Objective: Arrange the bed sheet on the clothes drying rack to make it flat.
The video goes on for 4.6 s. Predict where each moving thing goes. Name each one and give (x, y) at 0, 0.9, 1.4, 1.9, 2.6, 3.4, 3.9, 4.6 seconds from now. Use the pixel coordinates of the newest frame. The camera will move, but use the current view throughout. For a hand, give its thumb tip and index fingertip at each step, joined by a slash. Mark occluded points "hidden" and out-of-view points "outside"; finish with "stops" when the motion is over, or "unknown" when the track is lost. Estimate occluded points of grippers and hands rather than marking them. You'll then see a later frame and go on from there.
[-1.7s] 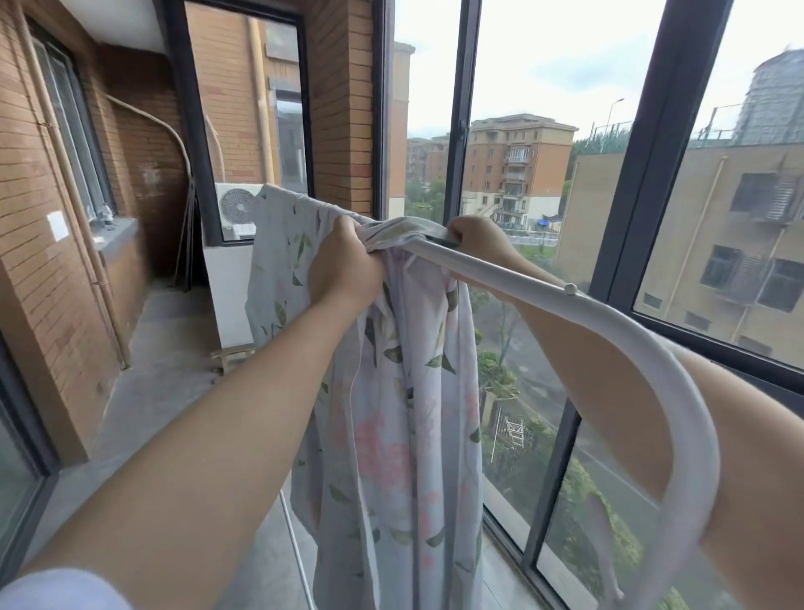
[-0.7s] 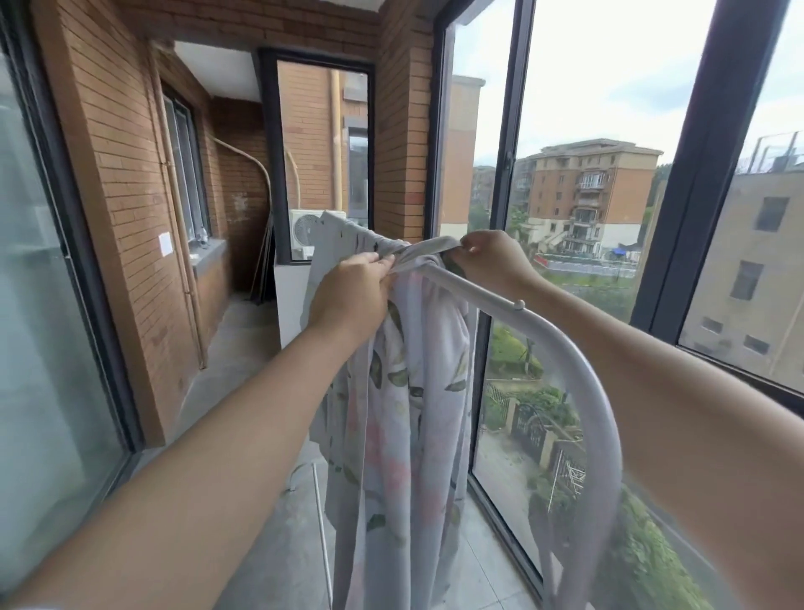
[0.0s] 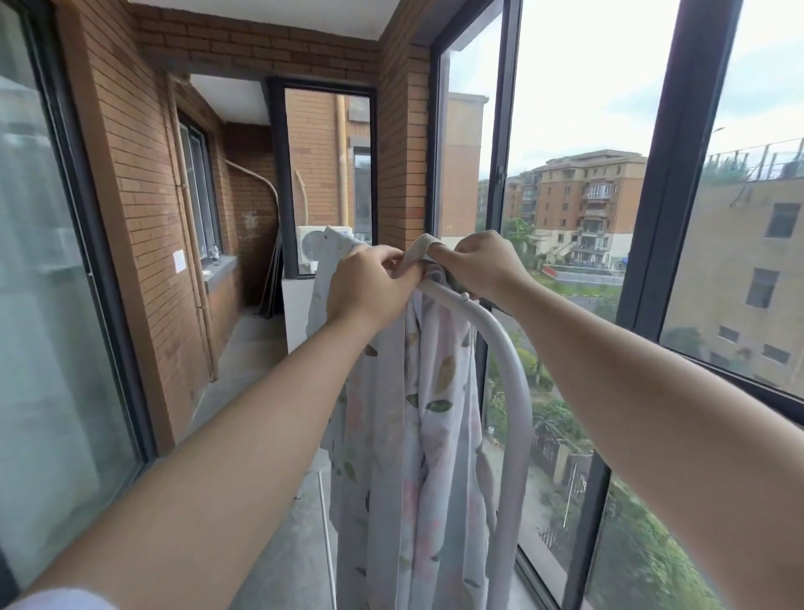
floral bed sheet: (396, 409) (430, 493) (424, 535) (351, 458) (344, 465) (365, 461) (366, 460) (308, 428)
left hand: (425, 259)/(411, 260) (458, 299)/(490, 276) (441, 394)/(437, 306) (446, 429)/(454, 369) (422, 474)/(448, 403) (460, 444)/(470, 411) (464, 422)/(482, 384) (402, 356)/(418, 334)
right hand: (432, 247)/(461, 280) (562, 303)/(559, 328) (560, 451)/(553, 467) (564, 513)/(568, 522) (593, 595)/(584, 587) outside/(607, 591) (581, 555)/(581, 579) (448, 328)/(454, 298)

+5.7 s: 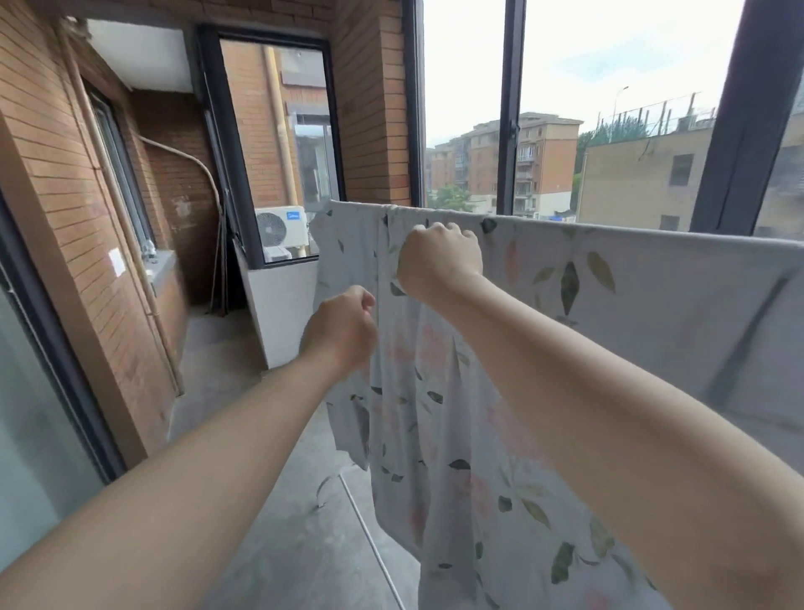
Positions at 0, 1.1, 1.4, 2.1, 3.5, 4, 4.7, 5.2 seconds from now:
floral bed sheet: (459, 415) (367, 302) (363, 297) (366, 300) (398, 319) (406, 324) (441, 352) (469, 361)
left hand: (355, 306)/(369, 301) (386, 193)/(392, 205) (386, 196)/(392, 217) (373, 196)/(377, 214) (409, 197)/(412, 219) (452, 204)/(450, 232) (507, 208)/(509, 236) (537, 210)/(533, 242)
right hand: (420, 262)/(423, 245) (397, 192)/(408, 206) (398, 201)/(398, 215) (409, 203)/(416, 221) (495, 207)/(518, 230) (510, 208)/(533, 235) (581, 209)/(617, 241) (747, 211)/outside

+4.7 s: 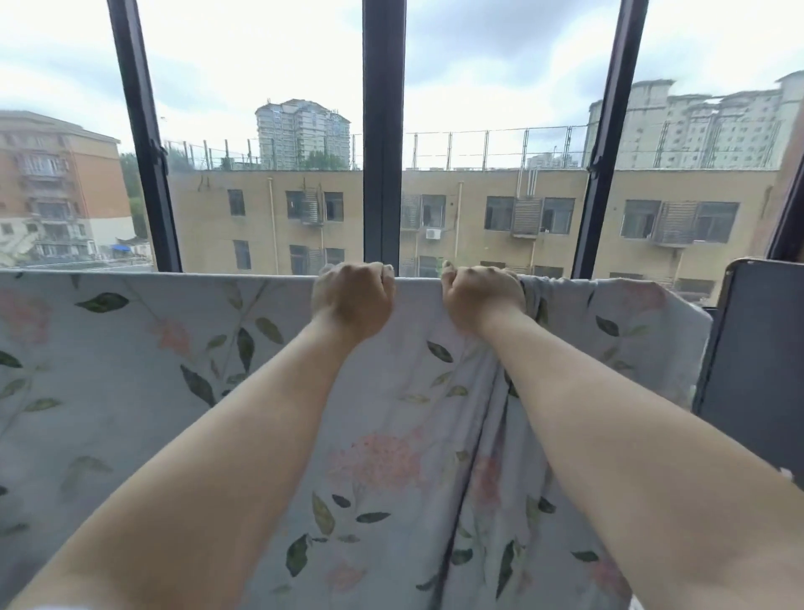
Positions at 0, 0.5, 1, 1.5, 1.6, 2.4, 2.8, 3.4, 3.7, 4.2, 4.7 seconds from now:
floral bed sheet: (339, 453) (380, 442) (406, 450) (402, 409) (432, 405) (494, 366) (506, 364) (505, 369) (478, 384) (394, 421) (448, 449)
left hand: (379, 266)/(371, 294) (404, 265)/(390, 295) (423, 266)/(411, 294) (582, 269)/(558, 292) (576, 266)/(559, 293) (662, 270)/(632, 290) (651, 268)/(642, 287) (664, 270)/(624, 288) (608, 242)/(604, 258) (513, 262)/(488, 290) (450, 259)/(425, 292)
right hand: (453, 264)/(462, 285) (548, 261)/(554, 284) (560, 267)/(559, 286) (628, 296)/(614, 293) (652, 307)/(653, 317) outside outside (790, 324)/(764, 318) (694, 290)/(667, 279) (582, 269)/(561, 285) (581, 273)/(573, 295)

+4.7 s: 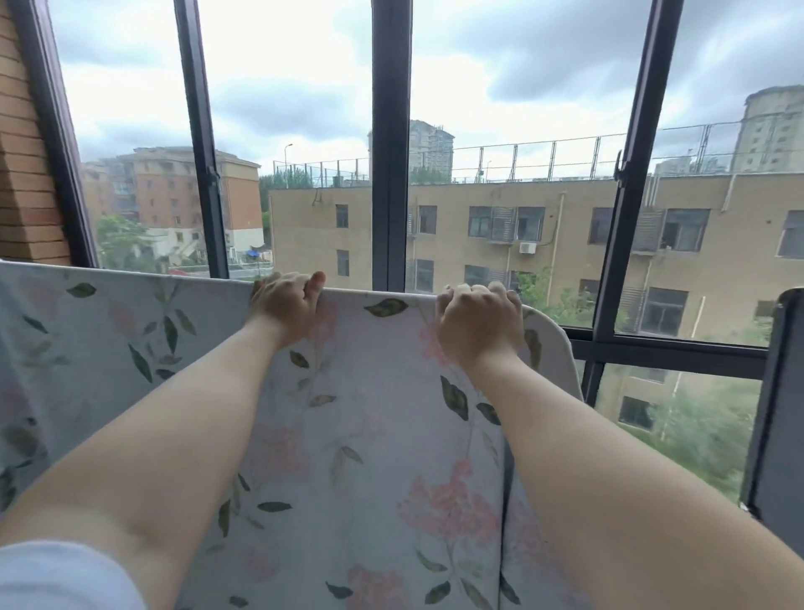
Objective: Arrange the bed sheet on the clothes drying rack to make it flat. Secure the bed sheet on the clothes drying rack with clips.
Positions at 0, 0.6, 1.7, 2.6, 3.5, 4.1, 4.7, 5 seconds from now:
floral bed sheet: (270, 447) (192, 430) (114, 398) (36, 394) (0, 380) outside outside outside
left hand: (319, 270)/(309, 300) (228, 270)/(231, 296) (96, 258)/(106, 275) outside outside outside outside outside
right hand: (452, 290)/(461, 314) (329, 269)/(350, 300) (145, 253)/(145, 279) (93, 257)/(105, 286) outside/(5, 270) outside outside outside

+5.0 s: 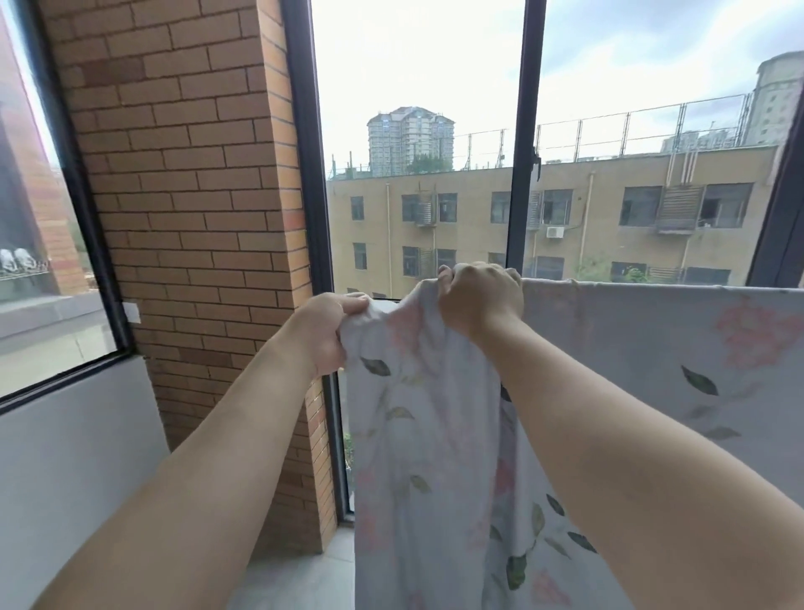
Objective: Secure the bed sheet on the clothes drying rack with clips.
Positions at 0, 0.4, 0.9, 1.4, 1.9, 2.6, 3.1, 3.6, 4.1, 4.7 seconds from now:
floral bed sheet: (553, 503) (534, 483) (480, 478) (415, 514) (447, 513) (462, 512) (433, 520) (475, 483) (486, 505) (770, 504)
left hand: (368, 305)/(379, 305) (298, 257)/(299, 251) (247, 265)/(249, 262) (222, 280)/(229, 274) (240, 289)/(242, 287) (248, 272)/(248, 270) (252, 271)/(237, 281) (252, 284)/(250, 283) (251, 315)/(249, 303) (444, 584)/(463, 579)
right hand: (448, 269)/(456, 285) (433, 257)/(452, 276) (389, 264)/(408, 286) (376, 267)/(388, 284) (426, 283)/(435, 281) (440, 290)/(443, 291) (418, 289)/(440, 279) (353, 326)/(372, 315) (342, 369)/(355, 362) outside/(590, 588)

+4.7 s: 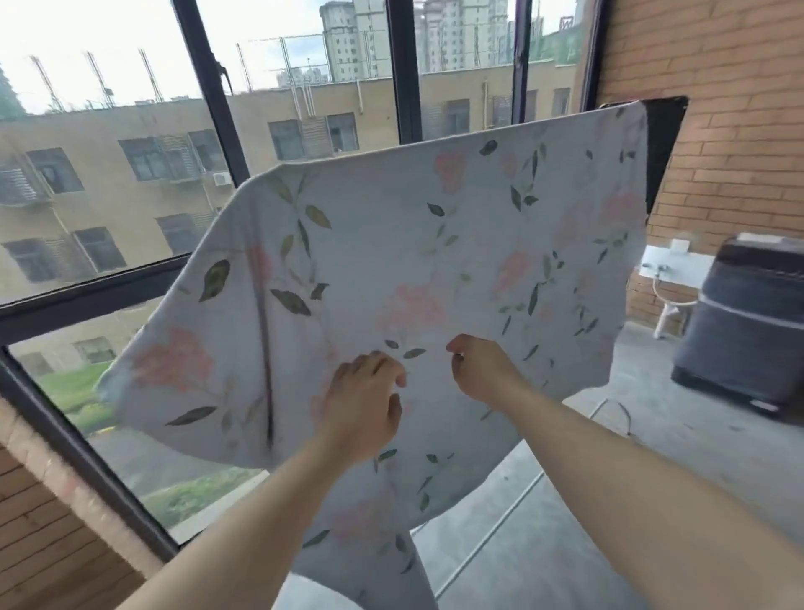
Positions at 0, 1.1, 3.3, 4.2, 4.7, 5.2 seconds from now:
left hand: (389, 400)/(399, 385) (563, 375)/(563, 372) (538, 262)/(538, 264) (523, 293)/(523, 296) (523, 326)/(522, 327) (504, 354)/(503, 355)
right hand: (460, 353)/(449, 344) (651, 333)/(640, 339) (533, 231)/(541, 231) (472, 280)/(474, 286) (463, 321)/(465, 330) (444, 379)/(448, 384)

